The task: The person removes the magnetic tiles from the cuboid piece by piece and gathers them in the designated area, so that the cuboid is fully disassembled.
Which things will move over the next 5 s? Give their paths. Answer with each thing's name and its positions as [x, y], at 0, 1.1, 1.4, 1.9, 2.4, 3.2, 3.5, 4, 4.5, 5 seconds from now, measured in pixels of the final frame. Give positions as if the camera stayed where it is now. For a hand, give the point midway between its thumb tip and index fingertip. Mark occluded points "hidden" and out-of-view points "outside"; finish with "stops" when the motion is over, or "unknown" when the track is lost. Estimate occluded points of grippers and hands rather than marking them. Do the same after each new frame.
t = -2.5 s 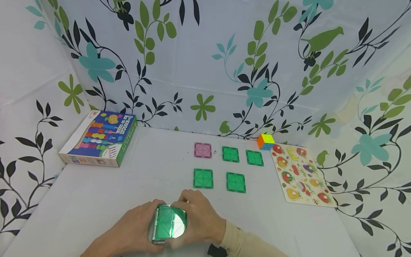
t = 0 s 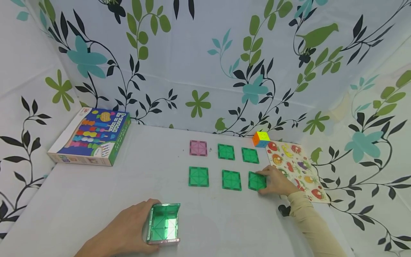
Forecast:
pink square magnetic tile: [163, 241] [163, 241] [163, 241] [163, 241] [168, 239] [166, 241] [167, 239] [176, 235] [208, 205] [205, 211]
left hand: [160, 224] [160, 224] [160, 224] [160, 224] [163, 222] [162, 213] stops
right hand: [253, 182] [255, 182] [253, 179] [212, 189] [174, 235] [168, 238] [169, 238] [180, 229] [208, 196] [203, 200]

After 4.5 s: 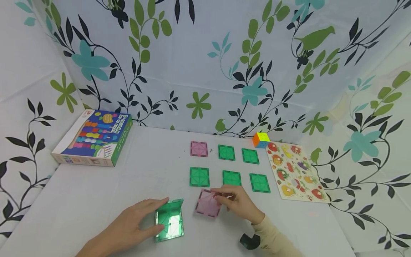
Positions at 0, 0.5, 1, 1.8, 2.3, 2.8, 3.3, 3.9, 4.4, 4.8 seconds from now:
pink square magnetic tile: [209, 203] [206, 211] [204, 212] stops
green square magnetic tile: [170, 206] [170, 206] [170, 206] [170, 206] [170, 206] [170, 206] [165, 208] [166, 203] [166, 202] [167, 195]
left hand: [165, 213] [165, 213] [165, 212] [163, 213] [162, 213] [161, 214] [159, 213] [158, 213] stops
right hand: [209, 195] [204, 199] [199, 210] [196, 211] [196, 210] [178, 203] [167, 205] [169, 199] [170, 196] [170, 191]

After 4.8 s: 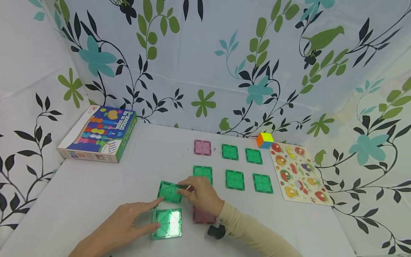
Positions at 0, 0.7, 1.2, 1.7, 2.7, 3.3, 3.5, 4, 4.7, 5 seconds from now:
green square magnetic tile: [170, 192] [214, 183] [240, 205] [239, 211] [240, 213] stops
right hand: [174, 188] [220, 179] [243, 196] [238, 205] [236, 214] [222, 204] [201, 204] [161, 225] [157, 227] [156, 226]

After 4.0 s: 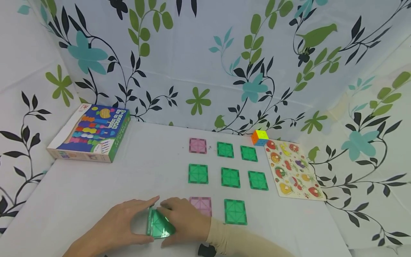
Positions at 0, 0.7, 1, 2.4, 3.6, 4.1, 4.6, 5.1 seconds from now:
green square magnetic tile: [163, 223] [161, 224] [159, 224] [216, 194] [267, 211] [267, 211] [267, 212] [271, 212]
right hand: [157, 225] [153, 227] [152, 226] [206, 194] [256, 210] [257, 212] [255, 212] [228, 201]

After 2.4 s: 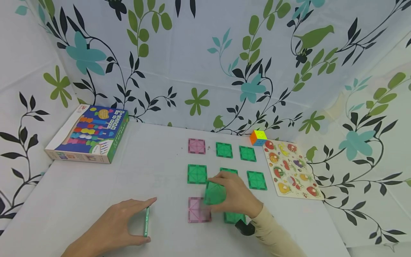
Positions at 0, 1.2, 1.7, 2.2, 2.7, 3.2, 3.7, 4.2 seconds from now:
green square magnetic tile: [215, 193] [266, 210] [266, 210] [266, 211] [270, 211] stops
green square magnetic tile: [146, 221] [147, 221] [147, 221] [147, 221] [149, 219] [159, 215] [162, 211] [166, 196]
left hand: [153, 217] [154, 217] [154, 217] [154, 217] [157, 216] [162, 213] [161, 210] [156, 200]
right hand: [205, 194] [255, 210] [256, 211] [254, 212] [228, 201] [168, 212] [158, 207] [162, 197]

